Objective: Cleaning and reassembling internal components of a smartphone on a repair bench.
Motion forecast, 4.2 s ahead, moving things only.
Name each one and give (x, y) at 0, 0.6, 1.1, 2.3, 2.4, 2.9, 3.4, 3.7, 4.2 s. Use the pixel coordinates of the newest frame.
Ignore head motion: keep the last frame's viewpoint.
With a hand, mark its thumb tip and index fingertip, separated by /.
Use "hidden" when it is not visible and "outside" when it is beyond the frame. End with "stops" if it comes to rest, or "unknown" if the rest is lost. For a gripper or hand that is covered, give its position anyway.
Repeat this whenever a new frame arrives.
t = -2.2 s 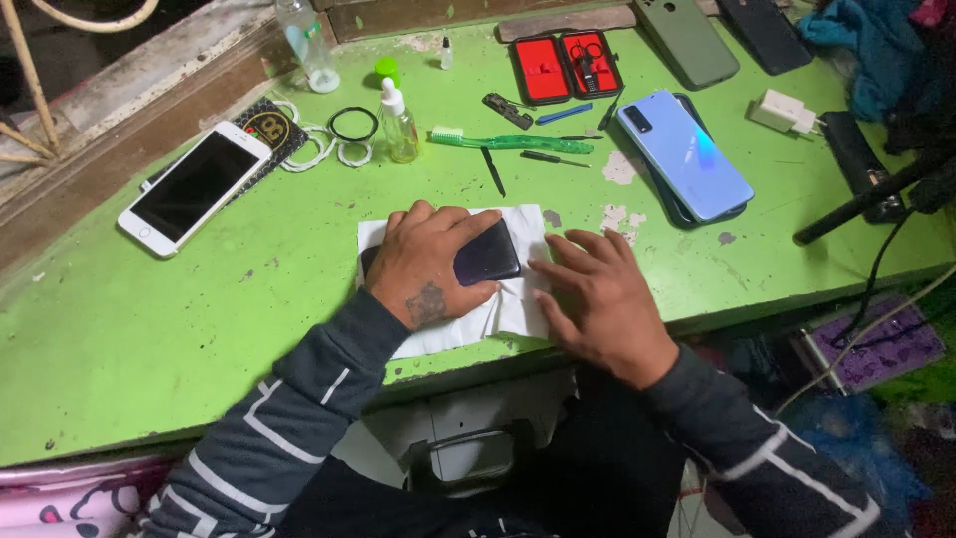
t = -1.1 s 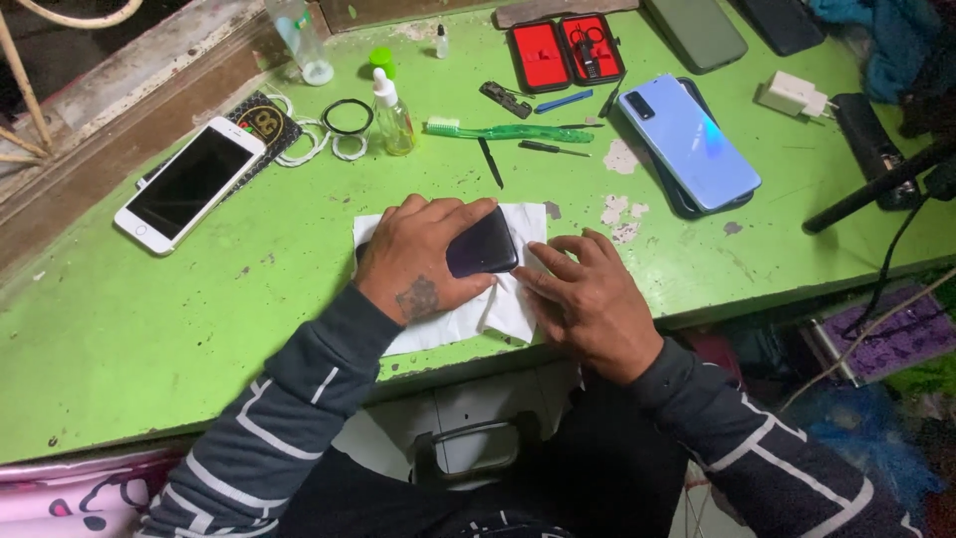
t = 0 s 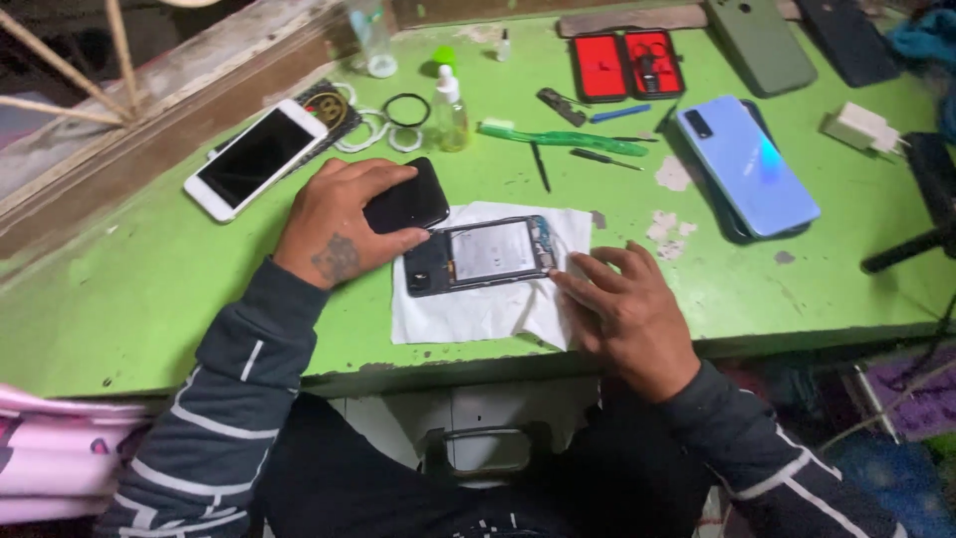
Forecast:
dark purple phone back cover: (381, 203) (358, 212) (334, 228) (446, 345) (452, 344) (446, 341) (449, 345) (443, 339) (451, 317)
small black speaker module: hidden hidden (370, 163) hidden hidden (480, 250) (481, 249) (481, 248) (451, 248)
left hand: (423, 233)/(419, 170) (398, 234)/(392, 182) (337, 175)/(380, 174) (442, 268)/(486, 267) (450, 267)/(493, 270) (455, 263)/(496, 276) (462, 258)/(501, 285) (449, 254)/(494, 263) (424, 232)/(475, 224)
right hand: (567, 302)/(555, 281) (568, 298)/(556, 277) (576, 292)/(571, 268) (509, 285)/(466, 231) (508, 284)/(465, 222) (509, 284)/(470, 223) (507, 297)/(461, 216) (506, 285)/(469, 208) (487, 279)/(465, 245)

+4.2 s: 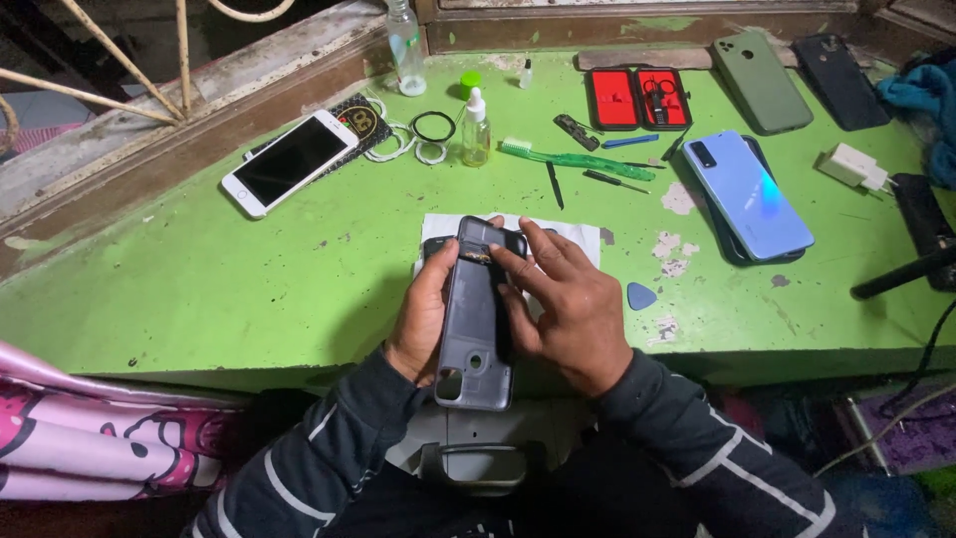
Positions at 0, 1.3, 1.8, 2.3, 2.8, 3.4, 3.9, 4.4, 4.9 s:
dark purple phone back cover: (480, 315) (419, 183) (424, 179) (407, 166) stops
small black speaker module: (480, 254) (525, 184) (523, 187) (520, 177) (510, 186) (504, 199) (505, 186) (503, 188) (495, 183)
left hand: (458, 237)/(504, 233) (436, 211)/(448, 177) (453, 212)/(458, 178) (492, 189)/(505, 170) (499, 200)/(506, 136) (506, 201)/(513, 139) (503, 197)/(501, 128) (508, 196)/(515, 169) (496, 181)/(492, 158)
right hand: (510, 285)/(492, 252) (541, 191)/(529, 185) (542, 191)/(527, 183) (529, 181)/(513, 153) (523, 185)/(512, 162) (512, 192)/(502, 159) (515, 192)/(511, 136) (514, 192)/(522, 117) (506, 198)/(500, 149)

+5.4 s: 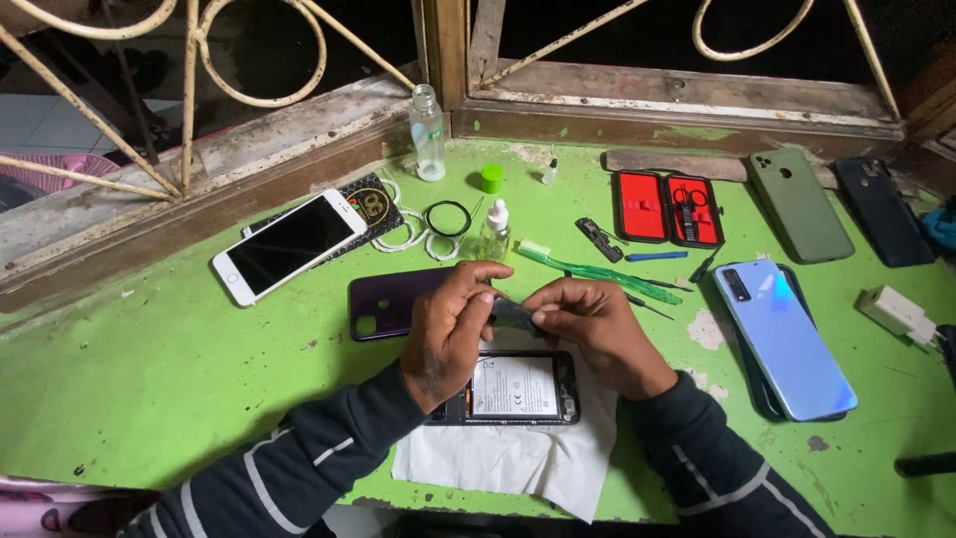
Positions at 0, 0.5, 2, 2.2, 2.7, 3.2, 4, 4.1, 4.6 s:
small black speaker module: (515, 314) (526, 314) (527, 301) (527, 301) (534, 288) (527, 295) (539, 286) (540, 282) (532, 293)
left hand: (479, 293)/(504, 274) (499, 304)/(516, 287) (503, 290)/(500, 307) (502, 294)/(500, 310) (491, 278)/(488, 269) (501, 285)/(506, 288) (519, 299)/(518, 303) (505, 287)/(508, 295) (481, 289)/(497, 286)
right hand: (532, 318)/(525, 302) (540, 316)/(534, 305) (532, 308)/(527, 315) (533, 307)/(527, 312) (544, 297)/(535, 299) (535, 303)/(527, 301) (538, 292)/(528, 303) (539, 291)/(532, 299) (536, 302)/(535, 317)

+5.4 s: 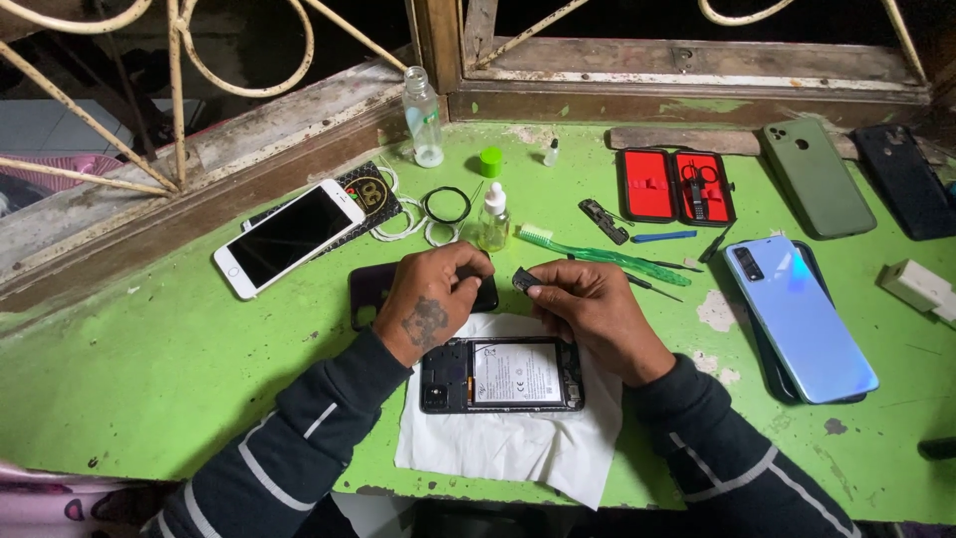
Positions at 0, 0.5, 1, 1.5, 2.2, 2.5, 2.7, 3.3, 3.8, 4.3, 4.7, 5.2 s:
small black speaker module: (529, 281) (530, 284) (531, 286) (526, 291) (527, 306) stops
small black screwdriver: (644, 284) (644, 284) (644, 284) (644, 284) (644, 284) (644, 284) (644, 284) (644, 284) (633, 284) (640, 286) (662, 269) (433, 308)
left hand: (476, 277)/(492, 269) (473, 273)/(492, 269) (459, 276)/(472, 260) (456, 270)/(461, 248) (457, 264)/(458, 260) (460, 245)/(454, 253) (456, 244)/(446, 252) (462, 251)/(456, 259) (460, 248)/(451, 256) (428, 243)/(425, 252) (452, 438)/(443, 379) (450, 438)/(446, 383)
right hand: (529, 292)/(520, 285) (535, 293)/(519, 268) (543, 295)/(521, 268) (547, 299)/(521, 278) (553, 309)/(523, 287) (554, 294)/(539, 285) (620, 252)/(612, 230) (690, 317)/(679, 297) (631, 292)/(623, 273) (637, 288)/(636, 274) (675, 268)/(670, 230) (444, 300)/(432, 270)

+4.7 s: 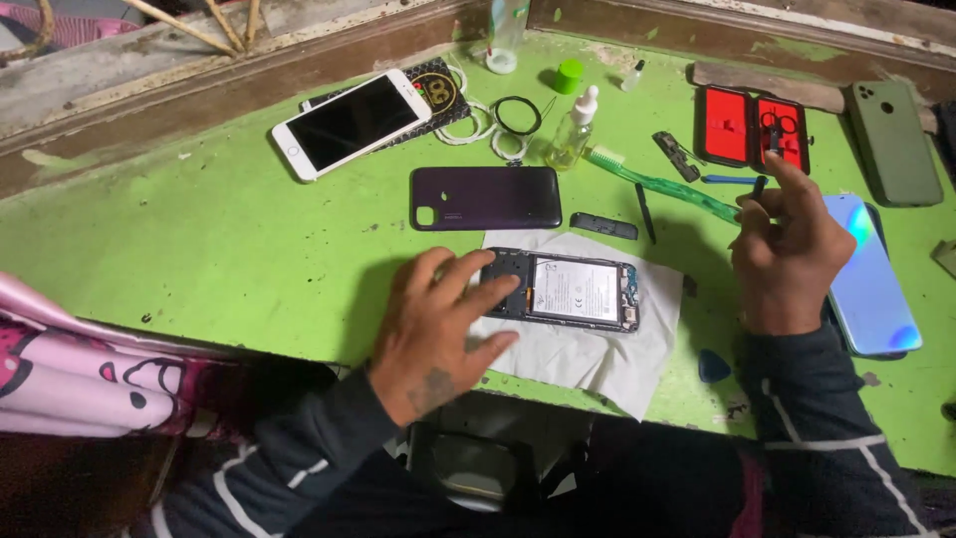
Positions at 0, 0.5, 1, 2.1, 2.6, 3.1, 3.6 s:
small black screwdriver: (754, 199) (528, 194) (510, 187) (495, 190) (479, 209) stops
right hand: (760, 203)/(768, 161) (535, 197)/(530, 162) (510, 199)/(510, 179) (500, 203)/(497, 186) (490, 220)/(481, 213) (487, 218)/(476, 214) (494, 214)/(473, 211)

